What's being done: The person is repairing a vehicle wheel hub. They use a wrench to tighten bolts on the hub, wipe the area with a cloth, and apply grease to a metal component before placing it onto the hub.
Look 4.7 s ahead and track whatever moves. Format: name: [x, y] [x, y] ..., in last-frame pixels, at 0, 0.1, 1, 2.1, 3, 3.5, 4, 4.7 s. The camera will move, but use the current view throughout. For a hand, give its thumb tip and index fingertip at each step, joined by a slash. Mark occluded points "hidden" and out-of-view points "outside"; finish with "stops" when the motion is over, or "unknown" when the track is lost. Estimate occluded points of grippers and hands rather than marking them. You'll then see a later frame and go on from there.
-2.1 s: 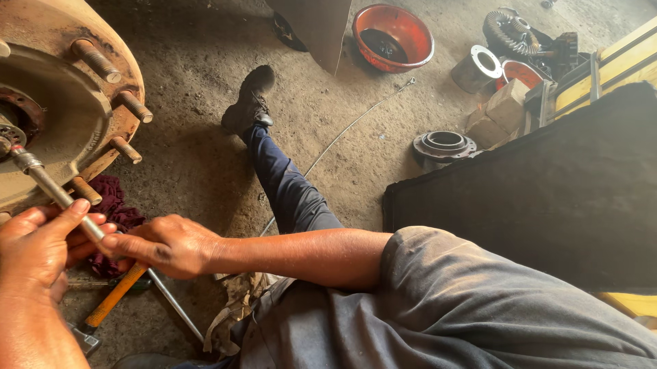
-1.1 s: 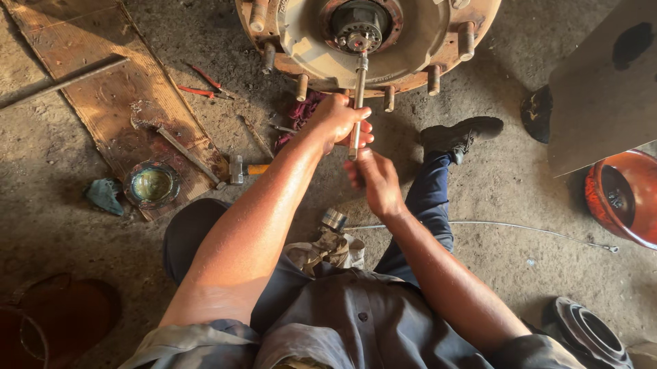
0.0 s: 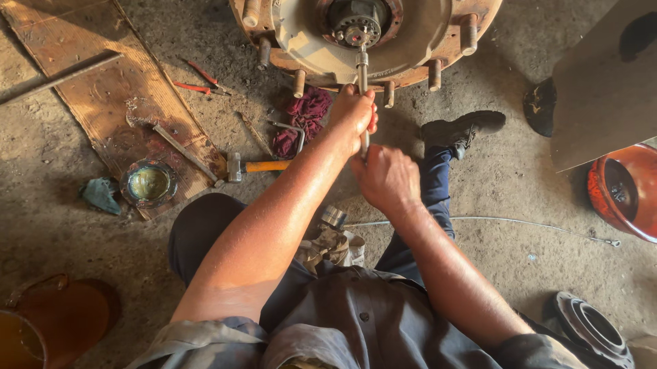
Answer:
L-shaped steel wrench handle: [363, 113] [365, 114] [361, 127] [354, 83] [339, 87] [346, 83] [348, 95] [346, 90]
small steel socket: [362, 58] [365, 61] [362, 77] [364, 34] [361, 33] [358, 25] [364, 46] [353, 30]
left hand: [371, 90]/[370, 93] [373, 90]/[375, 93] [368, 95]/[371, 100] [340, 98]/[351, 135] [327, 117]/[359, 138] [353, 127]/[356, 125] [332, 113]/[336, 117] [312, 112]/[333, 131]
right hand: [353, 157]/[371, 166] [350, 155]/[349, 165] [348, 167]/[334, 166] [356, 93]/[339, 112] [337, 83]/[330, 97] [347, 76]/[339, 90] [347, 88]/[341, 104] [344, 78]/[340, 91]

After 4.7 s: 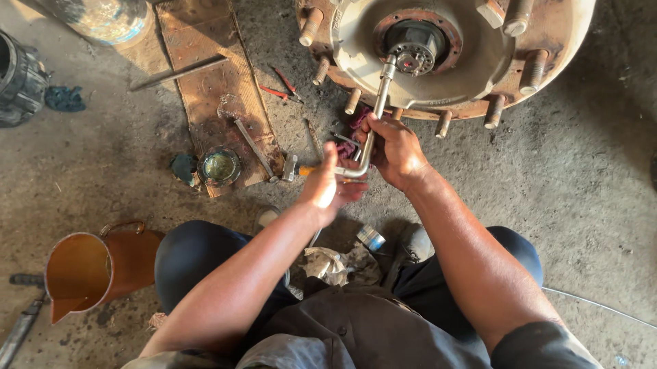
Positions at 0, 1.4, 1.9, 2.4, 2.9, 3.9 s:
small steel socket: [389, 68] [396, 71] [395, 66] [394, 68] [390, 70] [402, 80]
left hand: [337, 143]/[357, 164] [382, 173]/[373, 164] [341, 144]/[370, 171] [346, 141]/[352, 137] [365, 171]/[357, 159] [336, 166]/[343, 142]
right hand: [374, 113]/[368, 126] [387, 107]/[369, 119] [375, 106]/[361, 123] [374, 109]/[364, 126] [369, 111]/[359, 129] [397, 90]/[377, 99]

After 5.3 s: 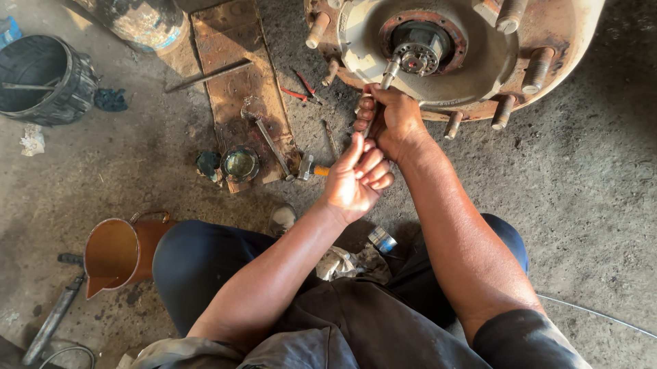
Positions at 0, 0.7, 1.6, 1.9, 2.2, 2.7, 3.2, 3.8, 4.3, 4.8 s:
L-shaped steel wrench handle: [373, 117] [385, 126] [387, 123] [373, 119] [373, 107] [367, 107] [374, 111] [376, 100] [380, 104] [370, 108]
small steel socket: [392, 67] [415, 73] [410, 68] [403, 64] [403, 53] [399, 54] [399, 57] [407, 50] [410, 54] [399, 56]
left hand: [359, 139]/[367, 156] [386, 169]/[376, 164] [379, 142]/[386, 154] [375, 154]/[364, 142] [344, 132]/[335, 123] [382, 179]/[375, 168] [348, 135]/[352, 127] [336, 125]/[367, 140] [345, 123]/[348, 130] [372, 151]/[371, 146]
right hand: [375, 87]/[369, 90] [409, 88]/[385, 98] [400, 83]/[383, 88] [369, 105]/[365, 123] [374, 96]/[365, 110] [378, 92]/[361, 100] [375, 93]/[366, 102] [378, 91]/[368, 99] [380, 94]/[372, 102] [371, 103]/[363, 110]

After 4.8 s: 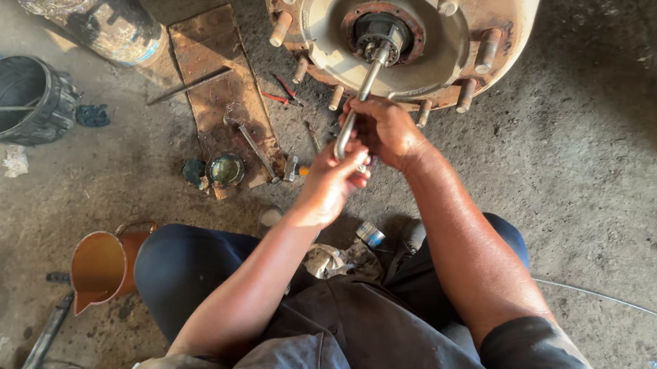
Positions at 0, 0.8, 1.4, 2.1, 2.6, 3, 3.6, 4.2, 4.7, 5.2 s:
L-shaped steel wrench handle: [356, 109] [357, 114] [369, 112] [363, 114] [359, 112] [364, 110] [368, 111] [365, 111] [368, 114] [372, 117]
small steel socket: [382, 54] [384, 59] [384, 57] [384, 61] [388, 60] [393, 56] [393, 56] [394, 57] stops
left hand: [361, 152]/[360, 147] [362, 155]/[354, 148] [309, 130]/[370, 149] [344, 131]/[332, 123] [365, 156]/[362, 151] [314, 126]/[358, 145] [346, 130]/[335, 125] [378, 152]/[375, 154] [344, 141]/[362, 152] [360, 146]/[343, 129]
right hand: [357, 103]/[350, 110] [362, 97]/[352, 111] [372, 94]/[363, 105] [359, 103]/[354, 113] [364, 96]/[356, 108] [371, 91]/[363, 102] [375, 85]/[364, 100] [377, 84]/[363, 100] [386, 80]/[370, 94] [386, 83]/[369, 98]

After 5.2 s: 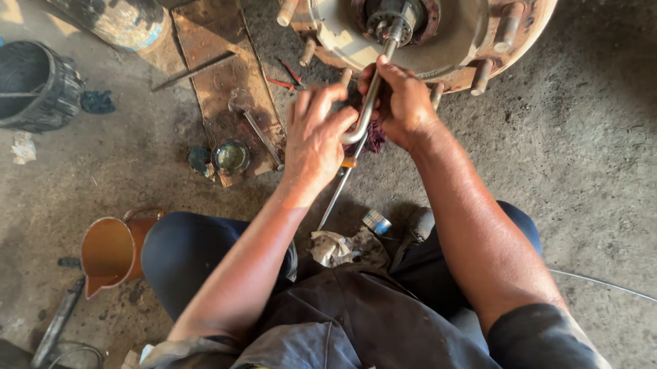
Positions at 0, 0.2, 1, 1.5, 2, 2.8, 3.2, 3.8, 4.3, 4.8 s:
L-shaped steel wrench handle: [372, 94] [370, 94] [366, 93] [376, 87] [365, 89] [367, 93] [357, 88] [348, 96] [345, 104] [359, 102]
small steel socket: [395, 33] [395, 33] [385, 35] [397, 38] [386, 37] [388, 37] [371, 35] [362, 36] [358, 44] [372, 51]
left hand: [360, 125]/[342, 109] [331, 108]/[366, 128] [375, 132]/[378, 133] [342, 125]/[349, 95] [373, 124]/[367, 120] [372, 126]/[367, 106] [367, 134]/[364, 129] [350, 119]/[350, 122] [352, 129]/[352, 134] [355, 125]/[361, 131]
right hand: [385, 57]/[368, 75] [388, 55]/[374, 71] [377, 61]/[362, 79] [396, 47]/[377, 50] [388, 53]/[361, 53] [365, 49]/[373, 60] [355, 80]/[348, 69] [346, 67]/[341, 66] [347, 69]/[344, 80] [361, 78]/[352, 81]

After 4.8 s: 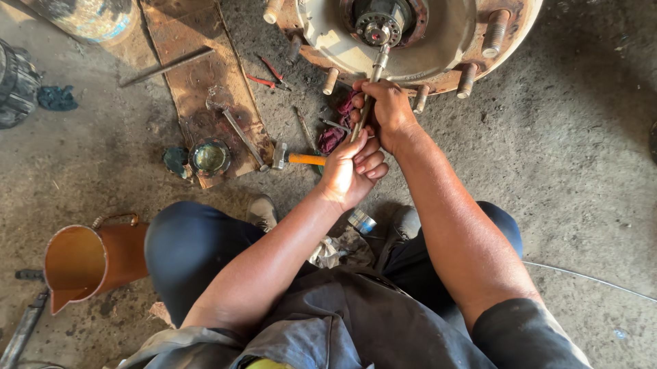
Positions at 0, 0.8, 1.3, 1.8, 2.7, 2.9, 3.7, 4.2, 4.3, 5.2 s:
L-shaped steel wrench handle: [365, 107] [370, 173] [386, 201] [315, 152] [298, 132] [291, 129] [302, 141] [350, 180] [367, 186] [412, 89]
small steel socket: [382, 57] [399, 138] [434, 178] [395, 178] [349, 177] [340, 177] [345, 186] [381, 149] [389, 141] [365, 50]
left hand: [362, 128]/[368, 134] [360, 196]/[357, 191] [382, 216]/[383, 201] [325, 148]/[325, 176] [311, 122]/[315, 147] [303, 120]/[309, 148] [307, 127]/[321, 151] [362, 201]/[369, 179] [355, 200]/[376, 177] [369, 52]/[380, 69]
right hand: [367, 83]/[357, 85] [385, 127]/[387, 155] [426, 163]/[412, 199] [452, 128]/[450, 131] [358, 164]/[348, 172] [349, 171]/[346, 173] [343, 170]/[340, 180] [377, 170]/[356, 163] [387, 151]/[374, 152] [401, 98]/[422, 86]

